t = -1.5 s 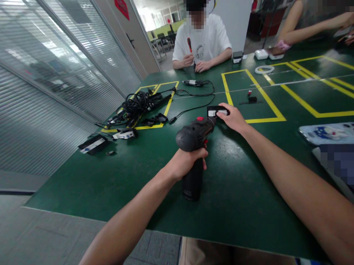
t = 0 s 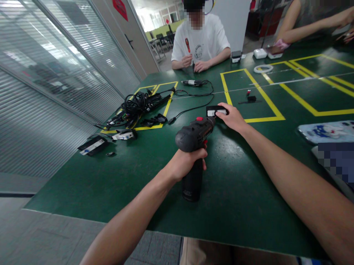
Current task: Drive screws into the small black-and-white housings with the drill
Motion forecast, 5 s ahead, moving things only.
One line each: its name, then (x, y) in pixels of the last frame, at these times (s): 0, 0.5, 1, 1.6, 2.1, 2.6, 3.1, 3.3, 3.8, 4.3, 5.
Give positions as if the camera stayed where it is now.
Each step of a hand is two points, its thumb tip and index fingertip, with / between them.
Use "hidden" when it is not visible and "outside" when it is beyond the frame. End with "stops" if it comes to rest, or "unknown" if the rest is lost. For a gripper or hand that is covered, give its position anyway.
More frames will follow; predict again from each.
black and red cordless drill: (192, 146) (192, 146) (193, 147) (193, 147) (193, 147) (193, 147) (197, 152) (205, 160) (218, 173) stops
left hand: (209, 154)/(207, 149) (209, 153)/(207, 151) (209, 153)/(207, 150) (209, 153)/(207, 150) (209, 153)/(207, 149) (209, 153)/(207, 150) (212, 158)/(212, 154) (219, 169)/(218, 164) (220, 187)/(218, 167) (214, 153)/(214, 139) (215, 120)/(216, 112)
right hand: (217, 113)/(216, 105) (217, 113)/(216, 106) (217, 113)/(216, 106) (218, 113)/(216, 106) (217, 113)/(216, 105) (217, 113)/(216, 105) (216, 114)/(217, 105) (216, 114)/(217, 105) (222, 107)/(217, 105) (220, 109)/(218, 104) (219, 110)/(217, 107)

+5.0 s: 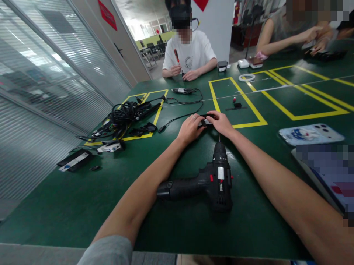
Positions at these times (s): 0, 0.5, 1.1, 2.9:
small black-and-white housing: (206, 121) (200, 122) (203, 121) (81, 188)
small white plate: hidden hidden (204, 119) (200, 111)
left hand: (204, 127)/(205, 120) (199, 123)/(202, 116) (201, 122)/(200, 119) (78, 181)/(43, 178)
right hand: (207, 117)/(205, 114) (199, 121)/(193, 109) (216, 115)/(209, 111) (207, 115)/(206, 113)

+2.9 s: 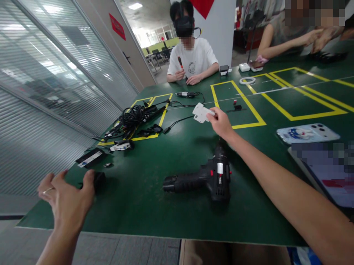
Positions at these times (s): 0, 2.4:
small white plate: (202, 113) (92, 171)
left hand: (97, 173)/(69, 170) (104, 165)/(87, 160)
right hand: (208, 116)/(207, 114) (216, 117)/(209, 115)

